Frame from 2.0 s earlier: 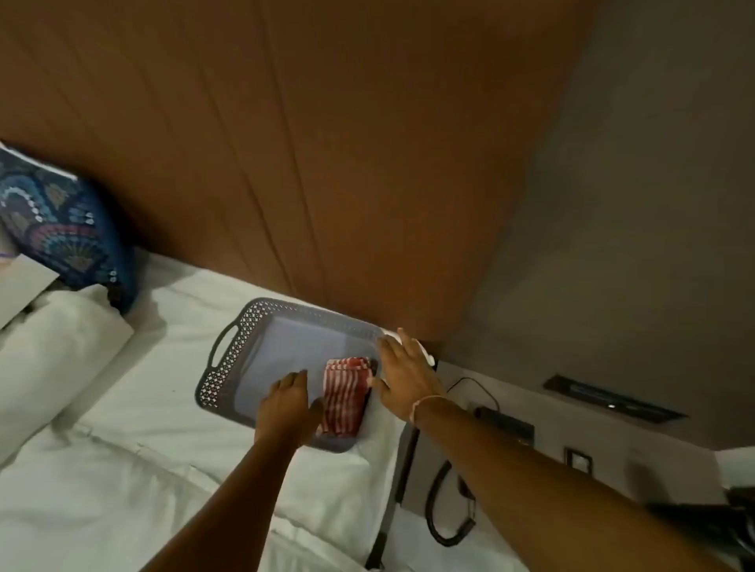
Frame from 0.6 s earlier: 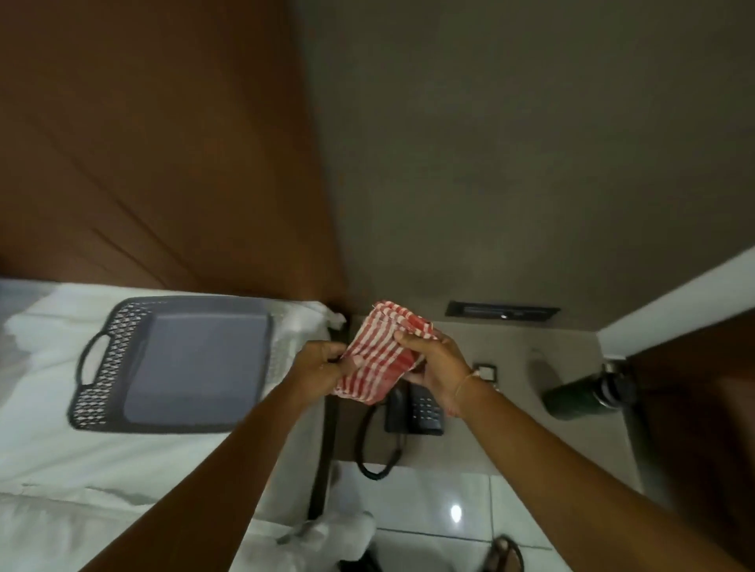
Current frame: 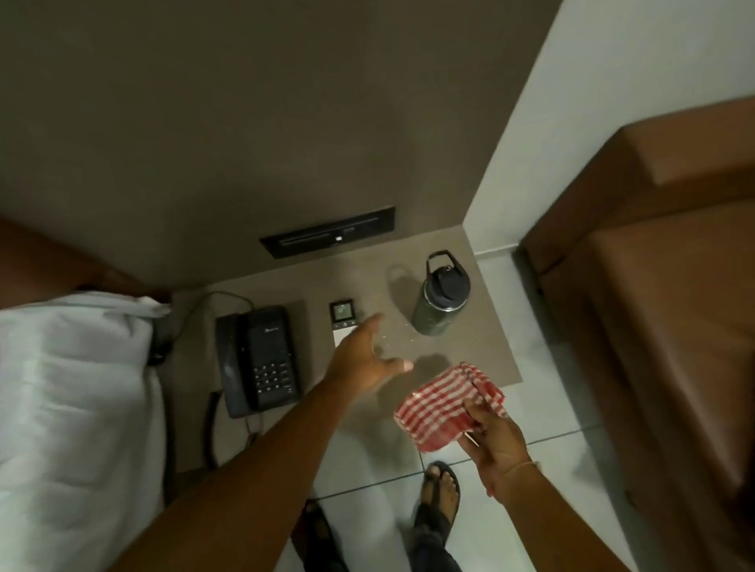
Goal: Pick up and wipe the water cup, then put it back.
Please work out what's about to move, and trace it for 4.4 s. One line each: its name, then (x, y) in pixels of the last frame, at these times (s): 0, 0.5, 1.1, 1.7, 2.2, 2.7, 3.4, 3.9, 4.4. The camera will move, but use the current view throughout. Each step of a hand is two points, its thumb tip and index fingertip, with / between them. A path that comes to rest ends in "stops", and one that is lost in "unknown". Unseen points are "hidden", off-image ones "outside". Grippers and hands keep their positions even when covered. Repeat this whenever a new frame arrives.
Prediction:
red and white checkered rag: (448, 406) (482, 402) (627, 248) outside (573, 396) outside outside (580, 423) (539, 407)
green water bottle with black lid: (440, 298) (437, 295) (488, 341) (488, 294) (523, 233) (534, 319) (474, 244) (452, 245) (433, 268)
left hand: (417, 370)/(386, 319) (466, 309)/(445, 279) (566, 183)/(549, 220) outside/(511, 126) outside/(550, 70) outside/(598, 110) outside/(461, 36) outside/(429, 73) (453, 251)/(417, 220)
right hand: (463, 406)/(465, 397) (499, 401)/(506, 392) (663, 286)/(665, 214) unknown

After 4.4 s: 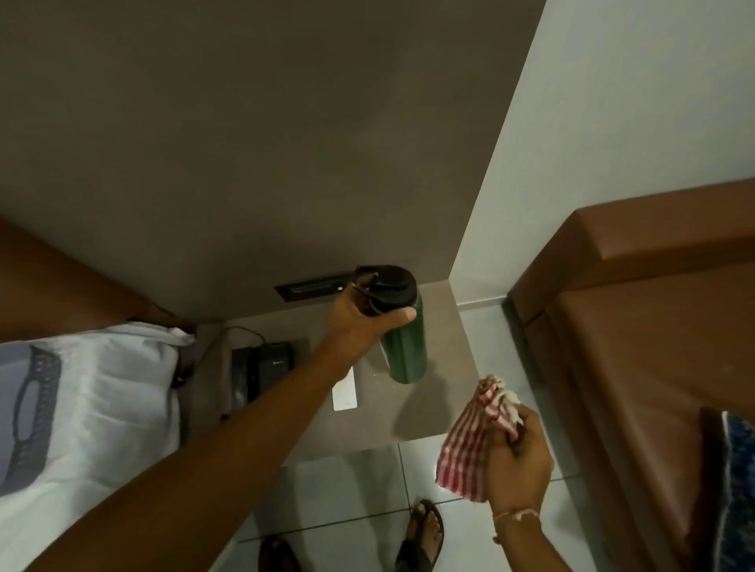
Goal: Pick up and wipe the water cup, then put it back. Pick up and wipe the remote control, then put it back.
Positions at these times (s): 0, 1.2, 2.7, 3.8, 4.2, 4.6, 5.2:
red and white checkered rag: (478, 440) (469, 417) (251, 340) outside (192, 347) (346, 498) (451, 425)
green water bottle with black lid: (399, 326) (410, 347) hidden (420, 354) stops
white remote control: (343, 386) (343, 386) (270, 442) (225, 342) (249, 408) (304, 360) (350, 377)
left hand: (411, 315)/(390, 289) (429, 367)/(406, 332) (236, 395)/(286, 415) (158, 324)/(233, 331) (218, 361)/(265, 359) (270, 347)/(307, 355) (340, 367)/(348, 374)
right hand: (498, 416)/(500, 400) (484, 400)/(488, 390) (241, 420)/(202, 363) outside (226, 411)/(157, 359) (354, 475)/(329, 443) (463, 409)/(474, 398)

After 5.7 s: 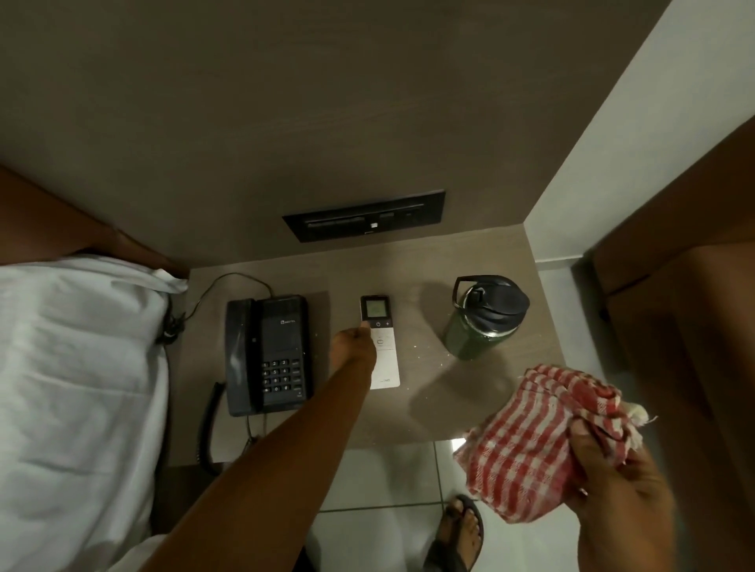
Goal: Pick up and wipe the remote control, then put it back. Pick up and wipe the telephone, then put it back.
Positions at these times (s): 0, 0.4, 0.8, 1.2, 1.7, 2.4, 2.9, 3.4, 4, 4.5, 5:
red and white checkered rag: (546, 441) (473, 432) (298, 401) (262, 347) (240, 316) (242, 293) (245, 434) (288, 328) (276, 299) (299, 417) (251, 318)
left hand: (363, 322)/(370, 337) (346, 330)/(351, 325) (189, 352)/(181, 325) (222, 356)/(207, 319) (224, 360)/(215, 321) (225, 360)/(212, 320) (226, 360)/(212, 320) (228, 360)/(213, 321) (227, 361)/(212, 321) (228, 361)/(211, 322) (219, 361)/(211, 323)
right hand: (572, 418)/(580, 398) (492, 409)/(502, 393) (311, 391)/(303, 369) (268, 352)/(265, 322) (252, 336)/(228, 311) (251, 317)/(219, 292) (245, 453)/(211, 450) (294, 363)/(263, 328) (294, 321)/(268, 288) (304, 460)/(268, 427) (260, 346)/(222, 326)

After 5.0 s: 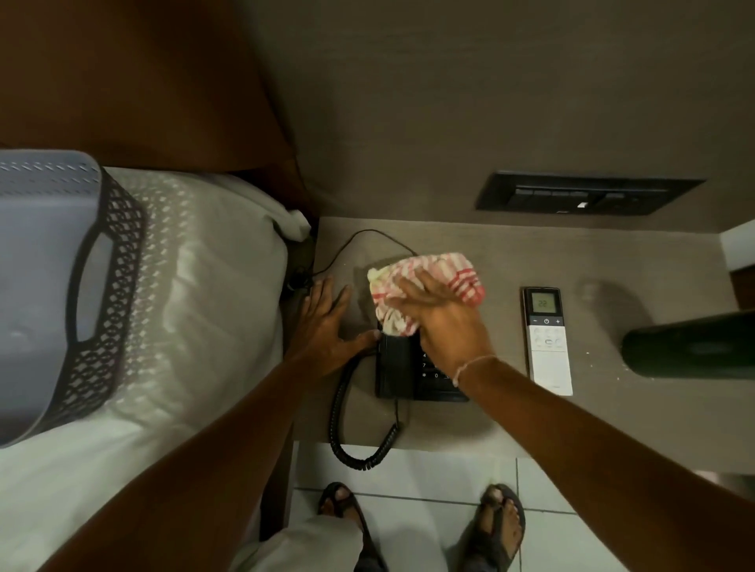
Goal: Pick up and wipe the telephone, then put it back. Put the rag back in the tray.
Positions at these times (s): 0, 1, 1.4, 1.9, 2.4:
red and white checkered rag: (421, 289) (464, 406) (447, 381) outside (30, 328)
left hand: (378, 332)/(347, 283) (376, 332)/(346, 283) (387, 337)/(391, 328) outside (10, 331)/(24, 319)
right hand: (425, 323)/(386, 292) (457, 457)/(430, 412) (468, 363)/(459, 338) outside/(34, 236) (7, 254)/(56, 235)

